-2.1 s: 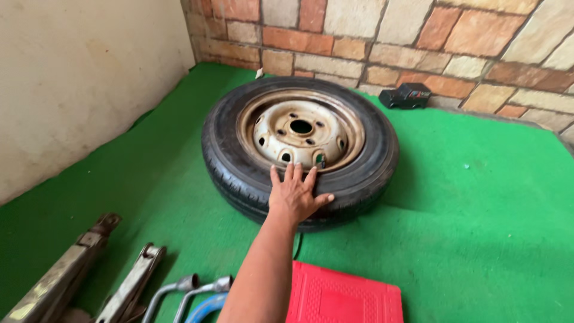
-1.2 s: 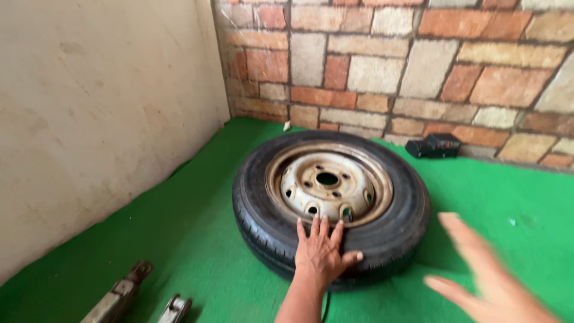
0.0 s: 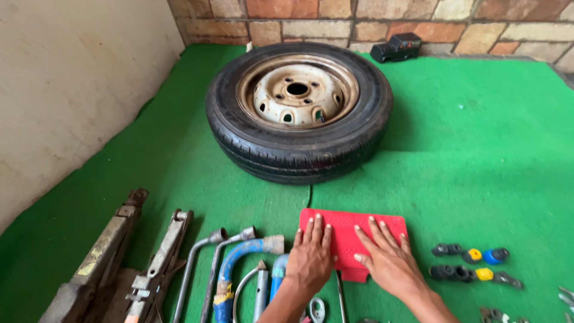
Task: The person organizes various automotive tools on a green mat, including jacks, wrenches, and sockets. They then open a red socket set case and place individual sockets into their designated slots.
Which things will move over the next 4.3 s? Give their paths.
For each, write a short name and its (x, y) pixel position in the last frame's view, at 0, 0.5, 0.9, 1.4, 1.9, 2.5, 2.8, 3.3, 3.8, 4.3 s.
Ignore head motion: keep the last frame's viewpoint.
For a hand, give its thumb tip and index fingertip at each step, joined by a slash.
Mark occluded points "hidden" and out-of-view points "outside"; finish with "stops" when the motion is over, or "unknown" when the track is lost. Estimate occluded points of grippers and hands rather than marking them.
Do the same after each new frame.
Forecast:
large rusty scissor jack: (82, 283) (82, 283) (82, 283) (82, 283) (82, 283) (82, 283) (90, 297) (94, 296) (86, 279) (72, 299)
small scissor jack with orange label: (151, 278) (151, 278) (151, 278) (151, 278) (151, 278) (151, 278) (158, 294) (165, 290) (155, 275) (153, 295)
left hand: (335, 257)/(326, 226) (335, 300)/(321, 262) outside/(267, 314) outside outside/(125, 322) outside/(102, 289) outside/(79, 285) outside/(85, 285) (85, 309)/(77, 266) outside/(57, 289)
right hand: (359, 256)/(358, 226) (371, 291)/(369, 258) outside outside outside outside outside/(134, 322) outside/(143, 307) outside/(130, 296) outside/(125, 315)

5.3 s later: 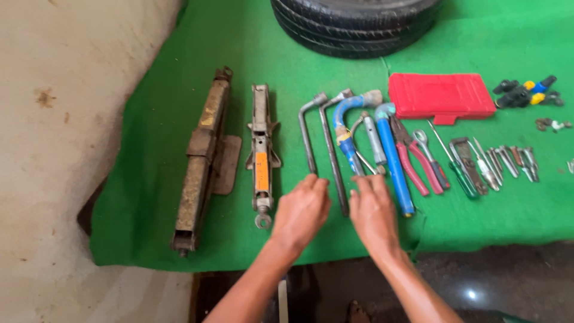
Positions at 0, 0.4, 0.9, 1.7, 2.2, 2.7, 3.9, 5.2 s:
L-shaped lug wrench with flat tip: (308, 148) (308, 148) (313, 152) (309, 149) (297, 148) (295, 144) (305, 152) (305, 152)
dark L-shaped lug wrench: (333, 154) (335, 152) (325, 152) (330, 148) (326, 154) (314, 172) (314, 164) (314, 164)
straight blue pipe wrench with elbow: (394, 160) (394, 160) (394, 160) (394, 160) (394, 160) (394, 160) (394, 160) (379, 211)
left hand: (323, 197)/(320, 181) (352, 200)/(339, 195) (327, 193)/(325, 195) (311, 181)/(305, 184) (287, 174)/(285, 179) (290, 172)/(289, 180) (374, 193)/(359, 177) (347, 194)/(332, 177)
right hand: (350, 194)/(351, 178) (367, 199)/(377, 189) (358, 198)/(366, 192) (330, 194)/(341, 181) (323, 192)/(331, 173) (324, 223)/(326, 196) (386, 211)/(380, 197) (392, 257)/(393, 243)

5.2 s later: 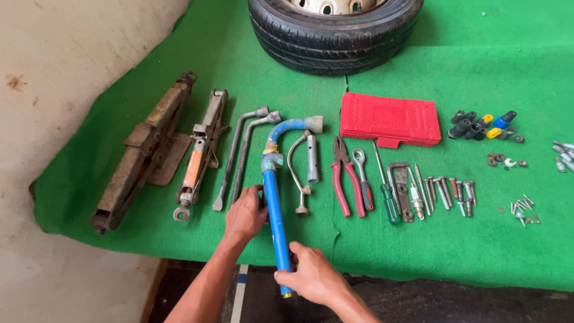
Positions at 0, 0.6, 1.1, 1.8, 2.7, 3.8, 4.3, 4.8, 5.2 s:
L-shaped lug wrench with flat tip: (231, 157) (231, 157) (231, 157) (228, 156) (269, 197) (239, 189) (241, 175) stops
curved blue wrench with taped handle: (272, 151) (271, 162) (265, 161) (265, 161) (265, 161) (265, 161) (265, 161) (265, 161) (270, 157)
straight blue pipe wrench with elbow: (277, 224) (311, 190) (280, 196) (267, 184) (267, 184) (267, 184) (267, 184) (267, 184) (276, 185)
left hand: (271, 207)/(261, 188) (277, 221)/(264, 203) (246, 214)/(238, 203) (231, 187)/(219, 186) (240, 210)/(235, 195) (225, 191)/(222, 186) (235, 215)/(225, 201) (239, 211)/(236, 196) (278, 215)/(264, 200)
right hand: (279, 272)/(291, 259) (302, 230)/(318, 228) (280, 239)/(296, 231) (245, 212)/(250, 205) (266, 215)/(277, 205) (239, 200)/(245, 183) (241, 211)/(247, 199) (266, 222)/(268, 206) (283, 223)/(296, 203)

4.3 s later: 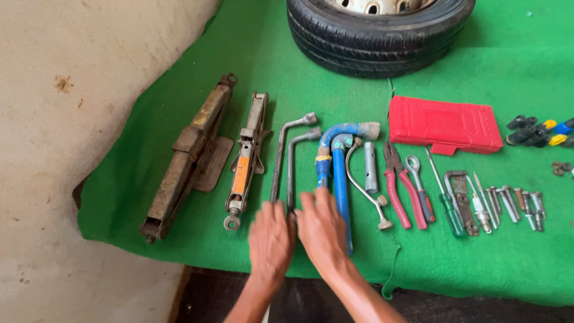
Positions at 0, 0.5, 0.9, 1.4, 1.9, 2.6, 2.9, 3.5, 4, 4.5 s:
curved blue wrench with taped handle: (323, 164) (323, 164) (324, 155) (330, 158) (330, 187) (320, 168) (315, 168) stops
straight blue pipe wrench with elbow: (342, 190) (342, 190) (346, 186) (362, 192) (364, 215) (363, 219) (347, 208) (344, 198) (339, 202) (339, 202)
thin curved metal tube: (355, 183) (355, 183) (355, 183) (355, 183) (355, 183) (355, 183) (355, 183) (356, 208) (358, 203) (364, 203)
left hand: (290, 218)/(279, 203) (295, 213)/(290, 196) (332, 216)/(317, 201) (337, 221)/(323, 207) (334, 251)/(317, 230) (328, 223)/(313, 215) (319, 225)/(304, 215) (357, 238)/(340, 226) (373, 254)/(375, 240) (395, 252)/(397, 241)
right hand: (297, 213)/(304, 200) (325, 225)/(327, 208) (343, 226)/(356, 205) (356, 233)/(368, 231) (366, 263)/(373, 254) (360, 265)/(371, 261) (338, 254)/(353, 252) (365, 256)/(374, 248) (411, 233)/(420, 222) (408, 219)/(423, 205)

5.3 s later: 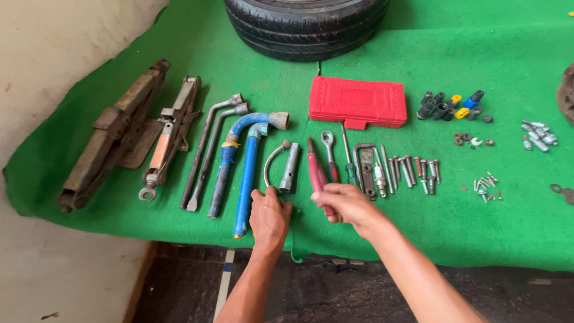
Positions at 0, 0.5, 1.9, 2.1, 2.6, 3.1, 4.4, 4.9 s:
thin curved metal tube: (266, 170) (343, 156) (340, 152) (340, 151) (340, 155) (288, 161) (360, 153) (360, 153)
silver tubular socket spanner: (290, 167) (322, 151) (317, 159) (317, 159) (317, 159) (317, 159) (302, 172) (292, 175)
red-handled pliers: (317, 175) (360, 151) (277, 164) stops
ratchet with red and black handle: (331, 158) (331, 158) (331, 158) (331, 158) (331, 158) (331, 158) (331, 151) (316, 180)
left hand: (288, 203)/(275, 193) (330, 181)/(324, 162) (292, 194)/(291, 170) (294, 198)/(289, 173) (313, 205)/(310, 179) (297, 209)/(295, 185) (308, 204)/(309, 198) (284, 204)/(280, 183)
right hand: (316, 199)/(318, 200) (353, 184)/(349, 185) (324, 188)/(337, 177) (322, 188)/(332, 181) (328, 199)/(339, 187) (308, 214)/(308, 196) (329, 178)/(336, 168) (331, 200)/(343, 190)

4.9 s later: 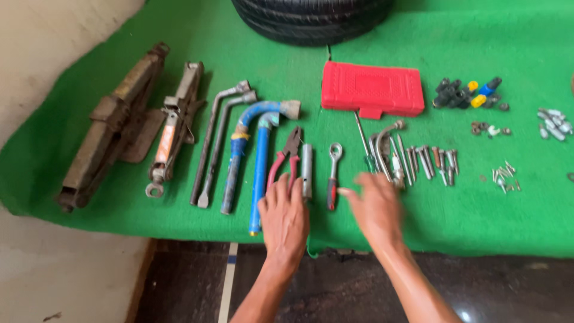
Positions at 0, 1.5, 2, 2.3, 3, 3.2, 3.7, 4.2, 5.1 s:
thin curved metal tube: (378, 151) (233, 177) (230, 169) (230, 160) (234, 171) (235, 171) (231, 168) (240, 164) (236, 157)
left hand: (301, 203)/(296, 181) (229, 190)/(225, 185) (234, 182)/(228, 170) (231, 183)/(224, 173) (232, 185)/(218, 175) (231, 188)/(216, 183) (256, 191)/(239, 198) (258, 191)/(240, 197) (280, 214)/(278, 192)
right hand: (348, 198)/(361, 187) (246, 231)/(258, 216) (239, 221)/(244, 191) (241, 212)/(244, 182) (243, 225)/(249, 196) (244, 222)/(253, 199) (272, 217)/(284, 202) (260, 222)/(271, 197) (307, 214)/(316, 194)

